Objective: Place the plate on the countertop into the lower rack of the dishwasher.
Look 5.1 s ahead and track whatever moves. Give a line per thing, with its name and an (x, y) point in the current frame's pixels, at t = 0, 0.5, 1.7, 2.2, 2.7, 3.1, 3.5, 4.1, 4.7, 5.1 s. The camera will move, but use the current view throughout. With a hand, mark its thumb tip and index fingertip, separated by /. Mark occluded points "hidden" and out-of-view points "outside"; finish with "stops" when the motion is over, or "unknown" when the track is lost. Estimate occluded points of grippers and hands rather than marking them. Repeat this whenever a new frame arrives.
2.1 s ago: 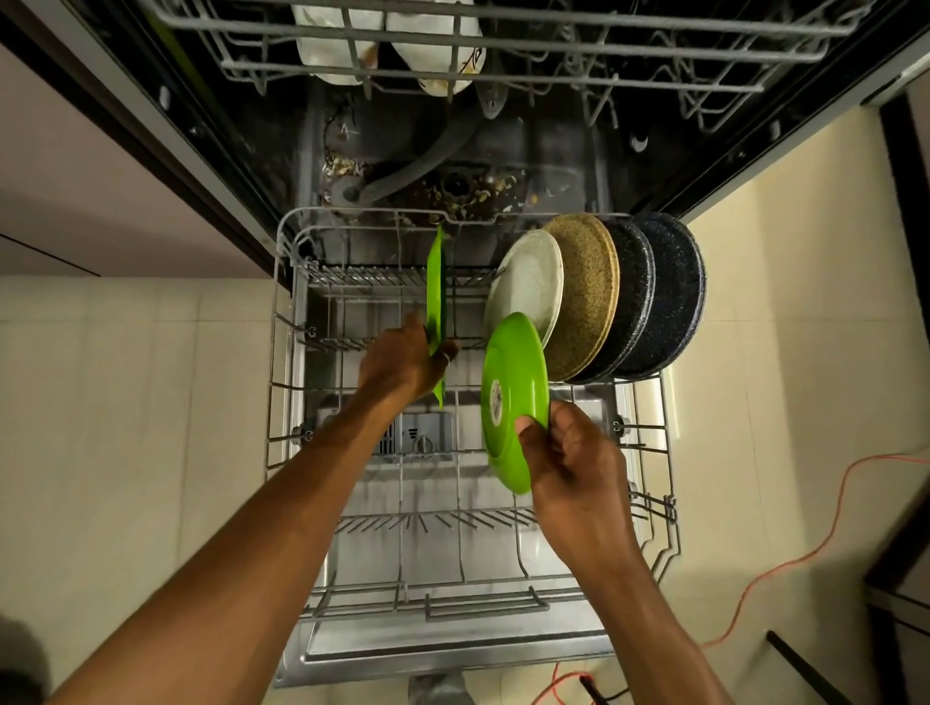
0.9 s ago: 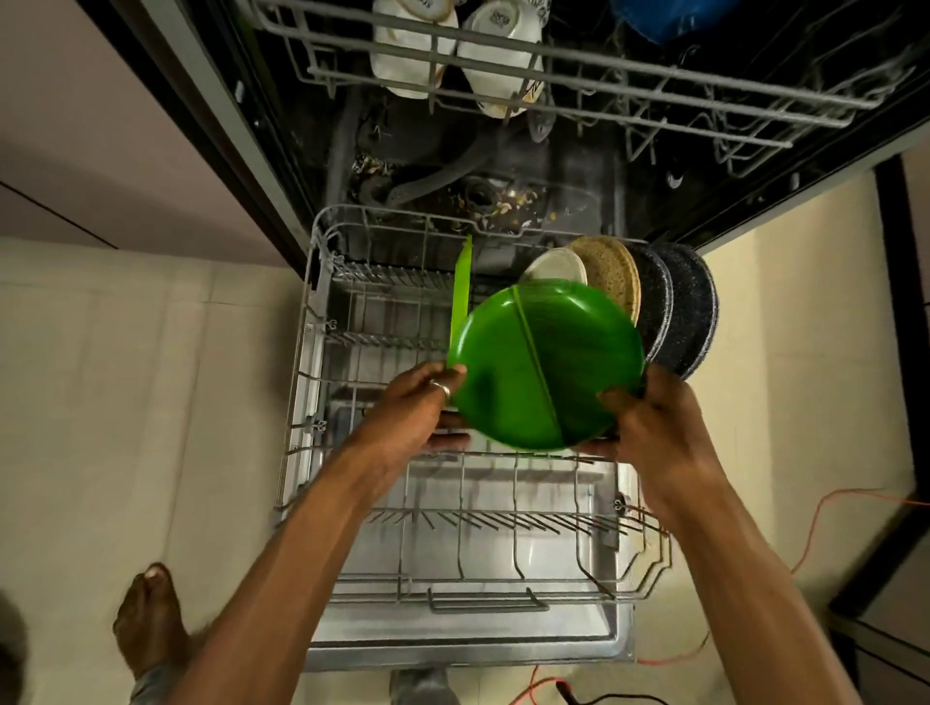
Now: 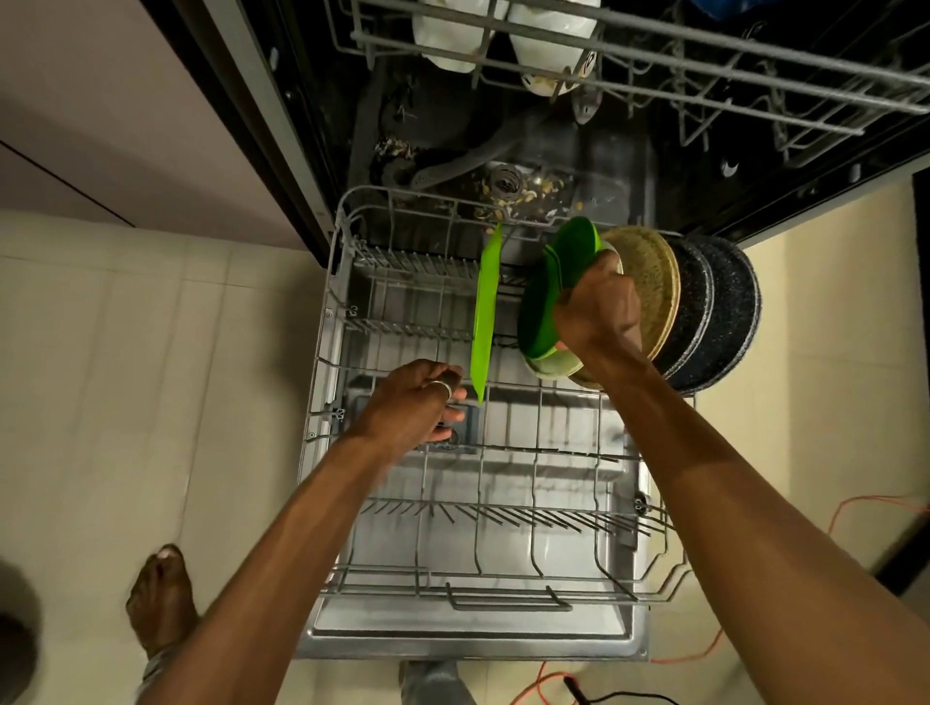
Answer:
round green plate: (555, 288) (526, 296) (460, 249) (460, 249) hidden hidden hidden hidden hidden hidden
left hand: (453, 370)/(465, 369) (443, 373)/(453, 371) outside unknown
right hand: (585, 285)/(600, 269) (528, 312)/(565, 270) unknown

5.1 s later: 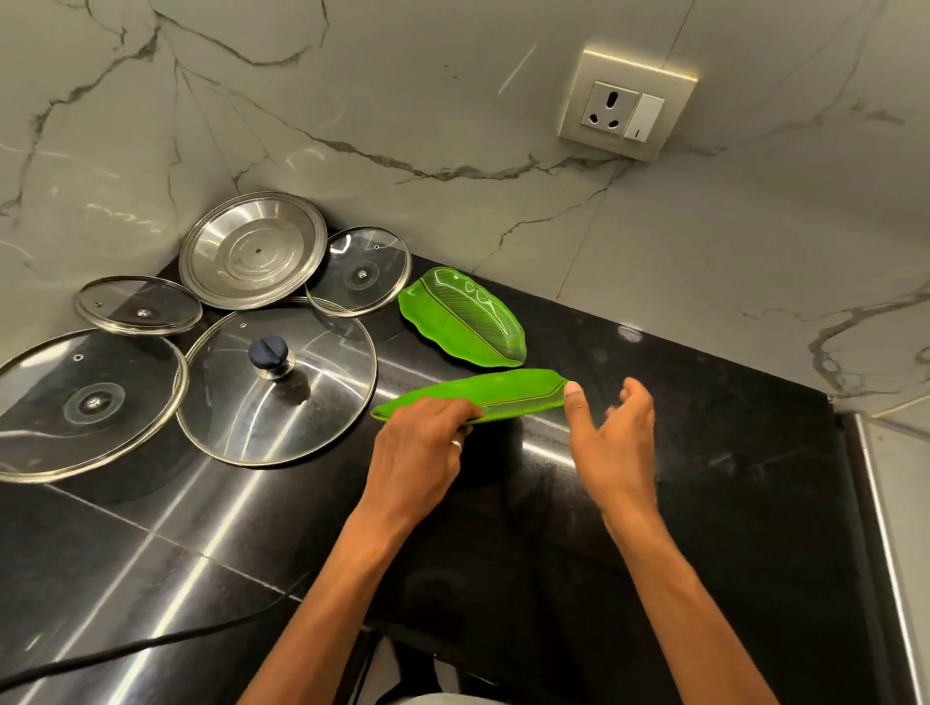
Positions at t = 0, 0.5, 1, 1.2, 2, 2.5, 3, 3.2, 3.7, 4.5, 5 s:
green leaf-shaped plate: (472, 397) (558, 390) (572, 407) (577, 414) (665, 535) outside outside outside outside outside outside
green leaf-shaped plate: (462, 317) (462, 317) (462, 317) (463, 316) (515, 440) outside outside outside outside outside outside
left hand: (459, 435)/(474, 416) (544, 457)/(540, 409) (451, 339)/(444, 356) (463, 345)/(447, 355) (482, 436)/(470, 436) outside outside outside outside outside outside
right hand: (565, 386)/(622, 377) (554, 418)/(549, 400) (587, 432)/(583, 415) (594, 438)/(588, 421) (716, 540)/(696, 526) outside outside outside outside outside outside

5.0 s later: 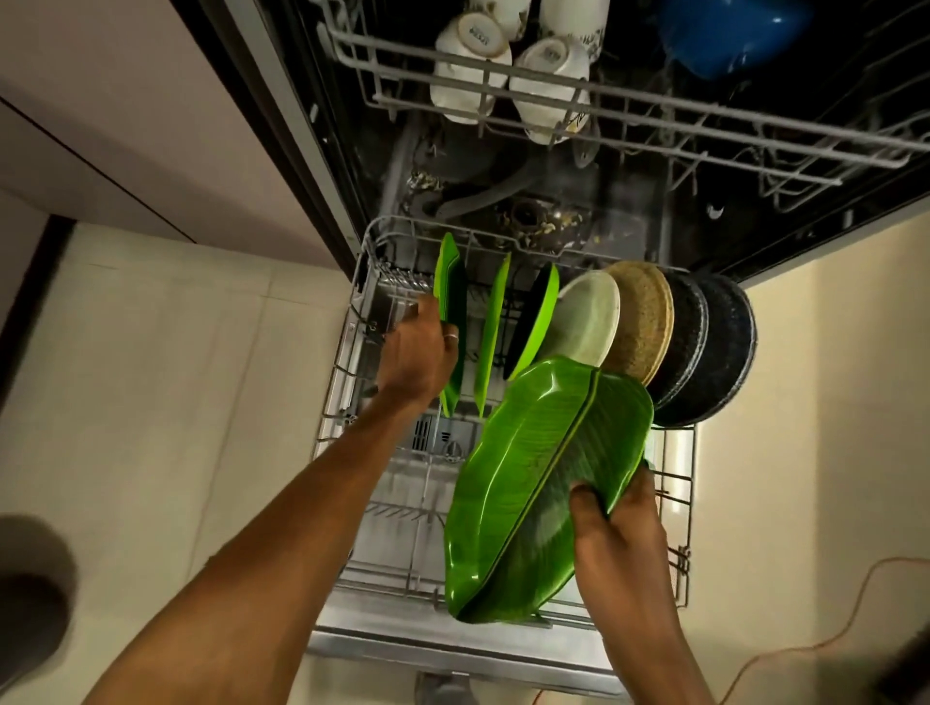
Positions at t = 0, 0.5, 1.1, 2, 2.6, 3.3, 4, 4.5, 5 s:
green leaf-shaped plate: (545, 486) (547, 480) (541, 465) (534, 468) (446, 405) (397, 299) (417, 298) (417, 307) (424, 315)
left hand: (450, 321)/(436, 305) (480, 322)/(464, 308) (467, 304)/(452, 285) (479, 330)/(446, 325) (396, 373)/(416, 384) (390, 306)/(377, 302) (421, 308)/(408, 301) (416, 314)/(403, 310) (441, 316)/(412, 313)
right hand: (580, 485)/(584, 474) (579, 479)/(584, 470) (571, 465)/(577, 456) (564, 468)/(572, 465) (486, 388)/(487, 362) (418, 476)/(418, 454) (476, 464)/(477, 437) (485, 468)/(487, 435) (482, 474)/(486, 445)

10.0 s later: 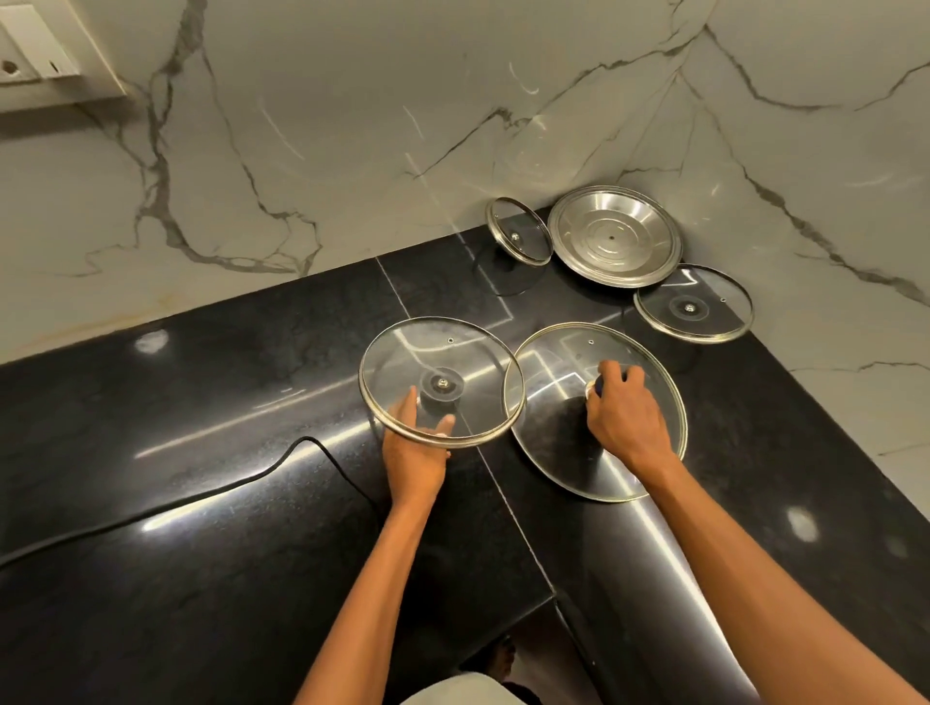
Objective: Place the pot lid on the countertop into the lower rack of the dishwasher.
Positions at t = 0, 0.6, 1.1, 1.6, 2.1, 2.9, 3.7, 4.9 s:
medium glass pot lid: (442, 381) (453, 367) (434, 362) (427, 328) (467, 308) outside outside outside
large glass pot lid: (596, 411) (595, 412) (593, 412) (593, 412) (678, 397) outside hidden outside
left hand: (452, 416)/(415, 388) (474, 390)/(438, 374) (455, 381)/(437, 371) (435, 360)/(414, 359) (436, 323)/(441, 329) outside unknown
right hand: (595, 392)/(605, 384) (593, 390)/(602, 378) (590, 388)/(601, 378) (604, 383)/(614, 379) (719, 373)/(707, 373) outside unknown

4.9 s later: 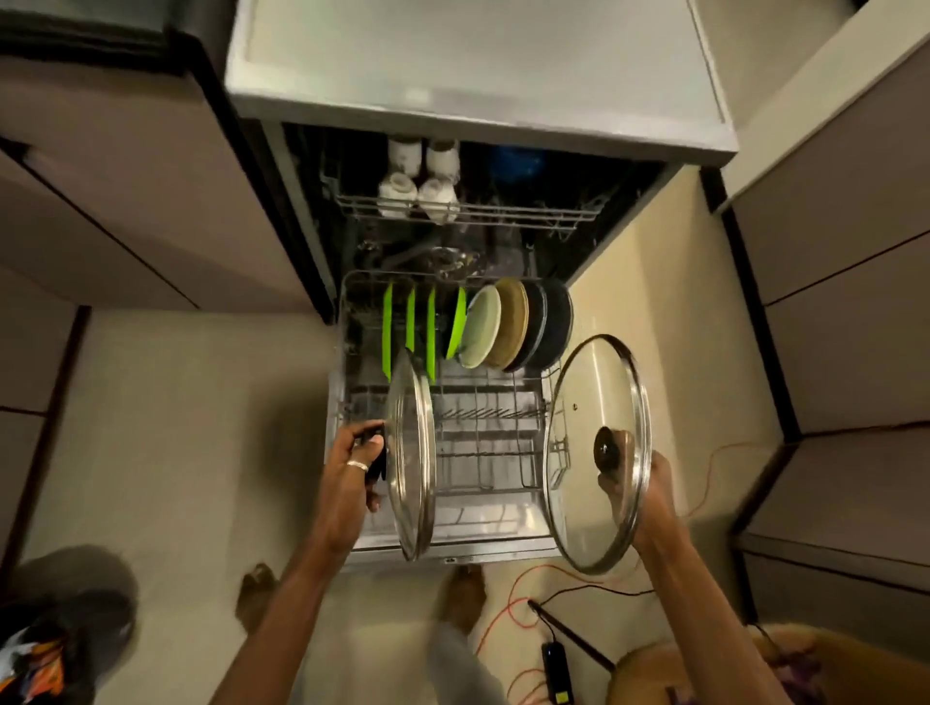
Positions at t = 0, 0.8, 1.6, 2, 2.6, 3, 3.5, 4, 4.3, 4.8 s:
medium glass pot lid: (410, 454) (459, 434) (465, 434) (475, 442) (483, 457) (528, 440) (500, 426) (497, 422) (488, 413) (491, 407)
large glass pot lid: (596, 454) (554, 427) (545, 418) stops
left hand: (372, 443)/(386, 430) (439, 426)/(444, 420) (444, 427)/(452, 420) (454, 426)/(462, 420) (434, 383)/(433, 396) (419, 413)/(421, 417) (421, 420)/(423, 418) (424, 425)/(425, 424) (419, 425)/(419, 423) (410, 423)/(412, 423)
right hand: (611, 449)/(606, 456) (563, 424)/(561, 429) (561, 410)/(556, 418) (543, 443)/(521, 405) (521, 473)/(517, 464) (550, 440)/(555, 452) (513, 419)/(522, 427) (510, 411)/(520, 416) (499, 406)/(505, 411) (503, 395)/(508, 407)

